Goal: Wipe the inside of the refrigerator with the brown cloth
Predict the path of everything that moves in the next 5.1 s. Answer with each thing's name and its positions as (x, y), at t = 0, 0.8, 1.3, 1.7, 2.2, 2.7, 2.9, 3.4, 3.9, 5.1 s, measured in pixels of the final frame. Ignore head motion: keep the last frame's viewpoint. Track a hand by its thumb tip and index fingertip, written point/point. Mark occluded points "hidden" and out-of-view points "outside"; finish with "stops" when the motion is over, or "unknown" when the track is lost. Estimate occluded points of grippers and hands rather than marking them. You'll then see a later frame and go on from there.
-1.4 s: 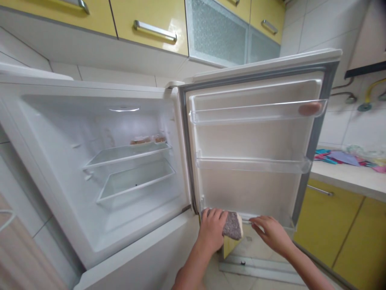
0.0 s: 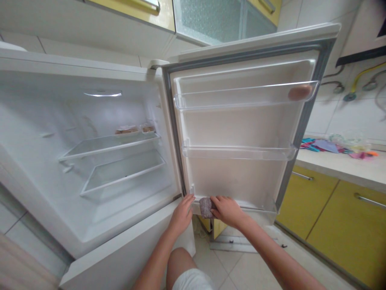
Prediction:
brown patterned cloth: (207, 208) (199, 192) (208, 207) (245, 212) (235, 208) (201, 179) (207, 163) (211, 188) (238, 163) (256, 161)
right hand: (215, 210)/(212, 202) (206, 197)/(203, 189) (204, 208)/(199, 202) (245, 216)/(235, 206) (234, 210)/(227, 203) (206, 182)/(202, 176) (201, 171)/(194, 166) (209, 198)/(206, 198) (238, 170)/(229, 160) (256, 167)/(248, 159)

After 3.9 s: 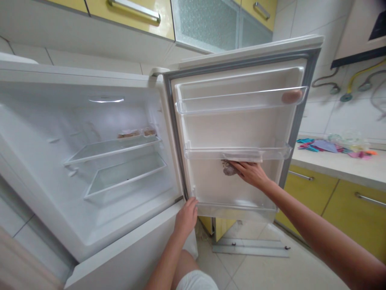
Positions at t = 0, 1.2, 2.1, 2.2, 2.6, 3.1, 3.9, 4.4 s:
brown patterned cloth: (238, 164) (255, 163) (230, 201) (220, 202) (207, 202) (201, 203) (201, 189) (201, 206)
left hand: (195, 208)/(199, 201) (196, 208)/(200, 200) (197, 215)/(199, 197) (198, 217)/(198, 197) (200, 221)/(193, 196) (199, 217)/(186, 195) (197, 218)/(192, 196) (191, 218)/(194, 197)
right hand: (238, 171)/(230, 162) (256, 168)/(248, 160) (230, 203)/(229, 202) (218, 203)/(217, 201) (202, 195)/(204, 200) (195, 198)/(197, 205) (204, 194)/(203, 191) (199, 213)/(198, 204)

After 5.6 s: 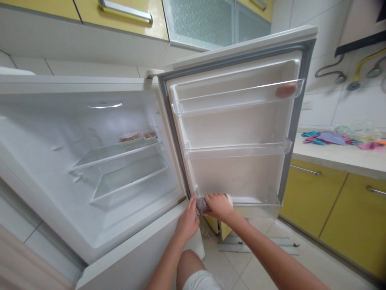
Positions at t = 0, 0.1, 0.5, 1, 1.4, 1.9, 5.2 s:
brown patterned cloth: (206, 205) (208, 204) (259, 208) (249, 208) (241, 207) (341, 222) (267, 214)
left hand: (195, 219)/(197, 199) (194, 219)/(197, 199) (194, 219)/(197, 200) (191, 221)/(195, 199) (192, 219)/(197, 198) (194, 214)/(197, 196) (202, 211)/(201, 201)
right hand: (207, 214)/(207, 204) (210, 214)/(210, 204) (254, 214)/(251, 210) unknown

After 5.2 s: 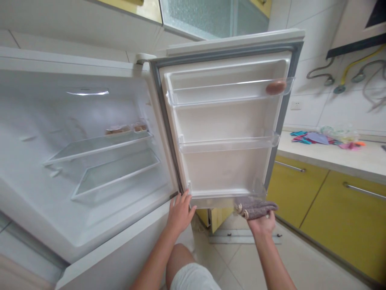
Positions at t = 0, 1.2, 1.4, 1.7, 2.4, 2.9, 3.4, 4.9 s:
brown patterned cloth: (256, 209) (258, 164) (221, 162) (207, 175) (223, 190) (213, 185) (175, 189) (196, 143)
left hand: (193, 207)/(192, 197) (188, 211)/(191, 200) (188, 210)/(191, 200) (187, 211)/(190, 199) (198, 192)/(199, 185) (224, 188)/(213, 176) (166, 180)/(167, 175) (197, 151)/(194, 145)
right hand: (268, 207)/(255, 198) (251, 164)/(261, 159) (208, 168)/(211, 156) (208, 186)/(201, 186) (237, 180)/(233, 182) (227, 178)/(212, 172) (246, 159)/(241, 149) (266, 146)/(261, 142)

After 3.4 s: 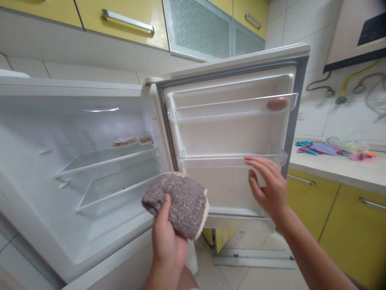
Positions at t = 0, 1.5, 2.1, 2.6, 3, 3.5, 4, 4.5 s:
brown patterned cloth: (178, 204) (199, 156) (243, 157) (253, 156) (201, 155) (211, 156) (270, 155) (236, 155)
left hand: (169, 194)/(170, 188) (200, 164)/(197, 158) (257, 165)/(249, 159) (271, 162)/(255, 160) (212, 158)/(203, 159) (225, 161)/(218, 161) (286, 164)/(273, 163) (250, 160)/(235, 162)
right hand: (249, 174)/(243, 163) (268, 160)/(264, 155) (280, 159)/(281, 145) (290, 159)/(284, 147) (284, 160)/(276, 153) (290, 159)/(279, 149) (289, 162)/(299, 144) (283, 160)/(277, 149)

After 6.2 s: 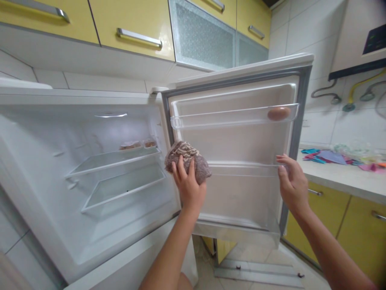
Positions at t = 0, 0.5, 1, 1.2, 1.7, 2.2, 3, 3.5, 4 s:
brown patterned cloth: (188, 161) (240, 162) (258, 167) (219, 166) (189, 165) (195, 180) (274, 190) hidden hidden
left hand: (201, 176)/(194, 158) (248, 181)/(263, 167) (263, 178)/(279, 165) (224, 175)/(234, 163) (204, 181)/(187, 166) (184, 170)/(187, 169) (262, 175)/(273, 171) unknown
right hand: (281, 167)/(276, 161) (292, 169)/(277, 160) (295, 168)/(285, 157) (293, 166)/(279, 158) (289, 169)/(279, 161) (288, 170)/(279, 162) (300, 169)/(280, 163) (293, 167)/(279, 164) (292, 168)/(279, 163)

